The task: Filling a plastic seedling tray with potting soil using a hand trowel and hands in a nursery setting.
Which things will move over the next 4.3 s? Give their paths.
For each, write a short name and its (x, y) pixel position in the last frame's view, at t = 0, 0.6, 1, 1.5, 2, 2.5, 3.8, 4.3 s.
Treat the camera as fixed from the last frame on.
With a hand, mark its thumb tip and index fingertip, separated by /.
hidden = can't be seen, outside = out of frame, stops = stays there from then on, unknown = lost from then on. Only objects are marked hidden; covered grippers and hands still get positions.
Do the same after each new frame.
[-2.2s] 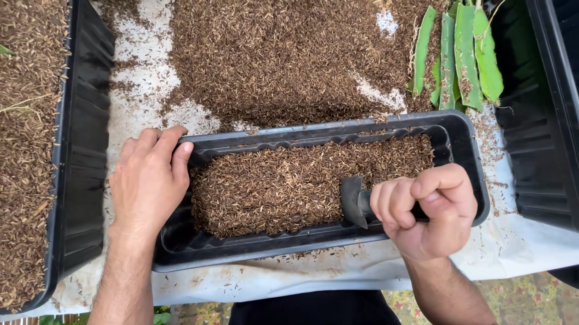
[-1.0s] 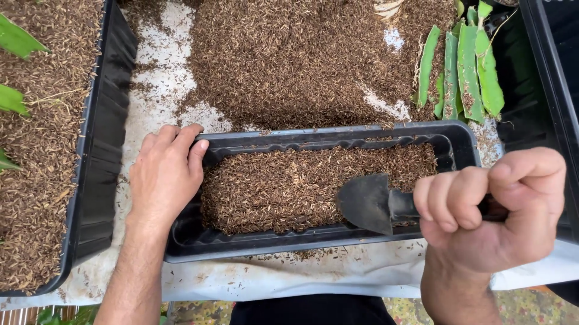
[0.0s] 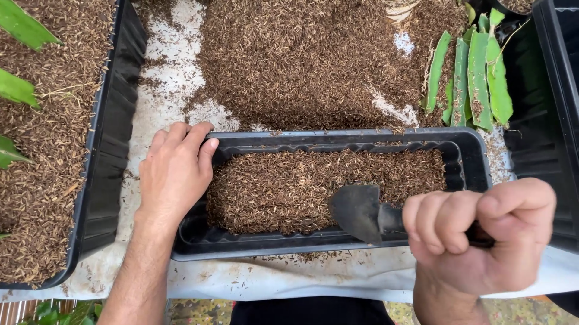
black hand trowel: (384, 217) (330, 208) (356, 212) (330, 202) (333, 213) (320, 206) (278, 219) (274, 221)
right hand: (488, 208)/(494, 215) (359, 202)/(350, 212) (432, 196)/(434, 200) (383, 185)/(377, 186) (406, 202)/(405, 207) (378, 182)/(374, 185) (340, 204)/(336, 209) (348, 201)/(341, 206)

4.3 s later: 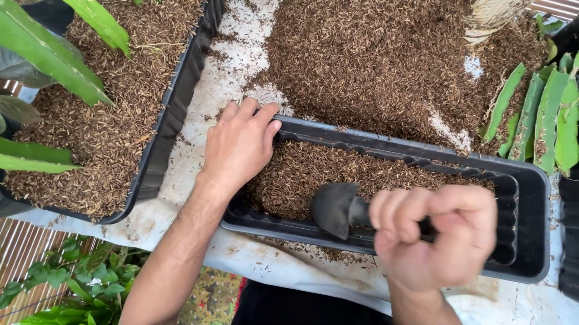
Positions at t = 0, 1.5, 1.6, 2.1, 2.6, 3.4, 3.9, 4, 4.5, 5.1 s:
black hand trowel: (351, 211) (298, 198) (301, 199) (284, 200) (375, 217) (465, 187) (519, 200) (500, 195) (443, 188) (430, 183)
right hand: (433, 209)/(435, 212) (339, 196)/(332, 208) (348, 191)/(340, 199) (321, 187)/(315, 197) (491, 205)/(500, 210) (539, 182)/(552, 178) outside outside (500, 190)/(500, 190) (495, 178)/(501, 181)

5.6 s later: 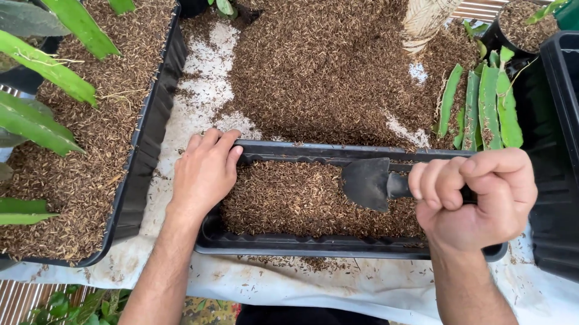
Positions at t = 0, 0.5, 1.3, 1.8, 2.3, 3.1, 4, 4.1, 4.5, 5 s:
black hand trowel: (389, 184) (346, 182) (330, 180) (334, 179) (304, 179) (286, 178) (278, 177) (282, 174) (255, 175) (260, 168)
right hand: (466, 171)/(472, 176) (389, 171)/(381, 175) (365, 174)/(360, 181) (391, 168)/(389, 168) (338, 159)/(323, 170) (314, 160)/(302, 175) (311, 148)/(294, 158) (323, 144)/(308, 152) (282, 151)/(265, 163) (307, 141)/(296, 145)

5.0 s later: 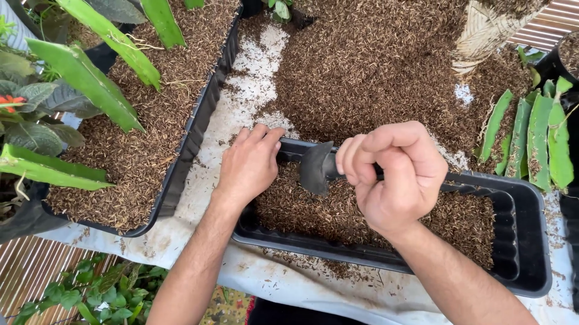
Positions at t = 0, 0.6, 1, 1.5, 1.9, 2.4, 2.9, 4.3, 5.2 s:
black hand trowel: (326, 167) (299, 169) (283, 179) (318, 184) (302, 193) (340, 205) (516, 115) (410, 128) (471, 110)
left hand: (277, 147)/(282, 130) (272, 144)/(283, 134) (272, 144)/(284, 134) (273, 145)/(283, 130) (272, 144)/(284, 136) (286, 144)/(295, 130) (351, 124)/(349, 110) (374, 109)/(387, 106) (404, 102)/(420, 79)
right hand: (375, 147)/(368, 150) (329, 141)/(310, 150) (307, 157)/(289, 171) (363, 152)/(358, 155) (333, 165)/(315, 179) (348, 208)/(372, 216) (558, 148)/(554, 124) (420, 139)/(417, 137) (489, 118)/(495, 127)

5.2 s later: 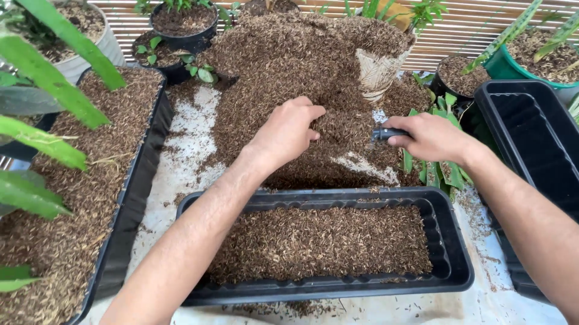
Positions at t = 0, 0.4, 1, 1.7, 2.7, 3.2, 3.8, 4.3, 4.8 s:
black hand trowel: (373, 135) (320, 192) (273, 231) (296, 157) (227, 167) (250, 159) (290, 155) (303, 147) (263, 167)
left hand: (315, 139)/(323, 118) (256, 215)/(261, 177) (207, 228)/(215, 209) (216, 196)/(228, 213) (219, 171)/(201, 188) (241, 162)/(231, 174) (280, 152)/(273, 168) (300, 140)/(294, 156) (259, 161)/(253, 180)
right hand: (387, 139)/(394, 145) (347, 197)/(344, 197) (289, 229)/(292, 235) (323, 177)/(307, 169) (329, 123)/(324, 124) (324, 131)/(321, 133) (328, 151)/(330, 136) (339, 139)/(339, 122) (323, 152)/(316, 131)

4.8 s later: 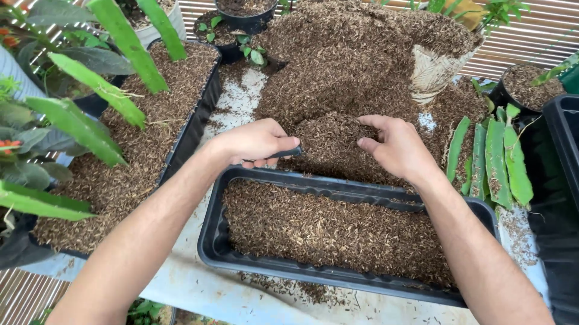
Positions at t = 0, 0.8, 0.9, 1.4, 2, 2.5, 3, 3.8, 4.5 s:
black hand trowel: (299, 149) (218, 201) (213, 202) (221, 207) (244, 155) (294, 144) (312, 136) (337, 127) (228, 200)
left hand: (296, 142)/(286, 160) (205, 207)/(211, 203) (202, 208)/(210, 199) (200, 216)/(205, 199) (227, 168)/(209, 166) (286, 142)/(269, 153) (306, 135)/(289, 151) (327, 124)/(313, 137) (206, 195)/(199, 208)
right hand: (361, 143)/(357, 122) (300, 217)/(286, 200) (298, 226)/(282, 211) (282, 247)/(257, 240) (334, 156)/(325, 145) (400, 119)/(396, 115) (389, 114)/(386, 109) (383, 121)/(384, 105) (292, 211)/(282, 187)

